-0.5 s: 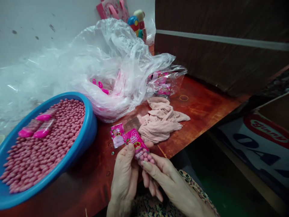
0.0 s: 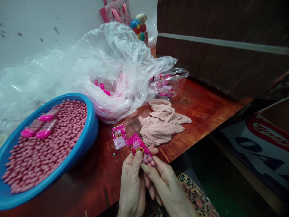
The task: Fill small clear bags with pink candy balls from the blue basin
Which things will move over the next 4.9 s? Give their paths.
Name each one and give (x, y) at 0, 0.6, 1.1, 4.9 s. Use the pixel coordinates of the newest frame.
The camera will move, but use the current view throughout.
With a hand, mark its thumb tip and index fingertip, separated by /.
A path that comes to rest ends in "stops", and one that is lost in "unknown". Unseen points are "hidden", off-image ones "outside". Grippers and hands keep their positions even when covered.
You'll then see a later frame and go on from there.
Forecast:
left hand: (143, 149)/(150, 149) (142, 151)/(150, 149) (128, 149)/(133, 143) outside
right hand: (142, 161)/(143, 171) (142, 156)/(137, 162) (138, 158)/(137, 168) unknown

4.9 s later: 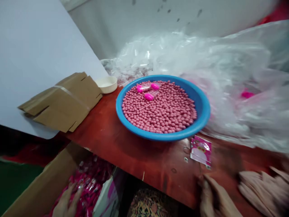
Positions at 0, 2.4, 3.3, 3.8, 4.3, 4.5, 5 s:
pink printed plastic sleeve: (201, 150) (201, 150) (201, 150) (201, 150) (201, 147) (207, 148) (210, 147)
left hand: (79, 187)/(80, 184) (269, 187)/(279, 179) (195, 159)/(192, 148) (191, 161)/(201, 148) (191, 163)/(208, 152) (193, 162)/(207, 148) (192, 162)/(197, 149)

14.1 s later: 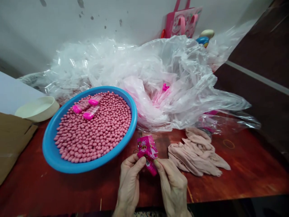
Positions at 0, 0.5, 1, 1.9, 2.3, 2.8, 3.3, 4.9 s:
pink printed plastic sleeve: (148, 162) (149, 163) (80, 168) (65, 132) (72, 132) (96, 135) (104, 132) (109, 125)
clear candy tube with pink cap: (91, 113) (91, 113) (91, 113) (97, 124) (99, 125) (121, 133) (129, 137) (126, 146)
left hand: (146, 157)/(145, 156) (149, 163)/(145, 156) (74, 168)/(76, 160) (67, 133)/(60, 128) (70, 132)/(69, 131) (94, 137)/(92, 134) (109, 137)/(103, 131) (110, 140)/(110, 138)
right hand: (158, 163)/(152, 163) (159, 167)/(155, 164) (128, 146)/(124, 149) (93, 124)/(98, 121) (91, 121)/(107, 120) (113, 131)/(128, 125) (123, 136)/(135, 135) (119, 151)/(122, 151)

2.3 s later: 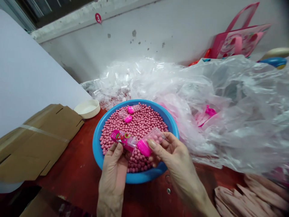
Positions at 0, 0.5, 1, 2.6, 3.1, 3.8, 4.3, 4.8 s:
pink printed plastic sleeve: (123, 140) (147, 151) (155, 151) (161, 145) (166, 137) (144, 143) (142, 140) (146, 147)
clear candy tube with pink cap: (150, 142) (176, 159) (181, 165) (176, 173) (168, 171) (185, 162) (163, 140) (161, 135)
left hand: (123, 140)/(120, 138) (148, 154)/(143, 149) (164, 159)/(154, 149) (171, 166)/(163, 161) (157, 158)/(156, 152) (136, 136)/(135, 139) (141, 137)/(137, 145) (152, 149)/(143, 152)
right hand: (149, 138)/(155, 137) (173, 156)/(181, 151) (177, 162)/(185, 163) (171, 178)/(167, 177) (172, 176)/(162, 170) (186, 167)/(181, 161) (167, 137)/(164, 138) (149, 156)/(148, 166)

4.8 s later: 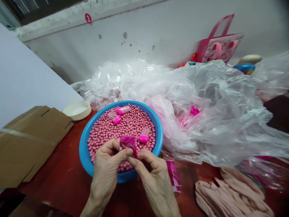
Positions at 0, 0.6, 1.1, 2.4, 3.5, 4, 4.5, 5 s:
pink printed plastic sleeve: (128, 146) (116, 150) (107, 143) (119, 141) (128, 141) (125, 139) (125, 139) (122, 140)
clear candy tube with pink cap: (144, 135) (144, 135) (140, 134) (134, 152) (137, 151) (137, 152) (137, 151) (132, 153)
left hand: (133, 148)/(126, 151) (122, 147)/(118, 146) (108, 136)/(106, 133) (120, 134)/(121, 134) (136, 146)/(130, 135) (128, 142)/(126, 138) (131, 145)/(133, 143) (132, 146)/(135, 140)
right hand: (131, 155)/(131, 165) (133, 153)/(130, 163) (146, 136)/(135, 136) (127, 159)/(131, 144) (131, 156)/(145, 135) (137, 158)/(136, 147) (136, 158)/(135, 146) (132, 161)/(132, 145)

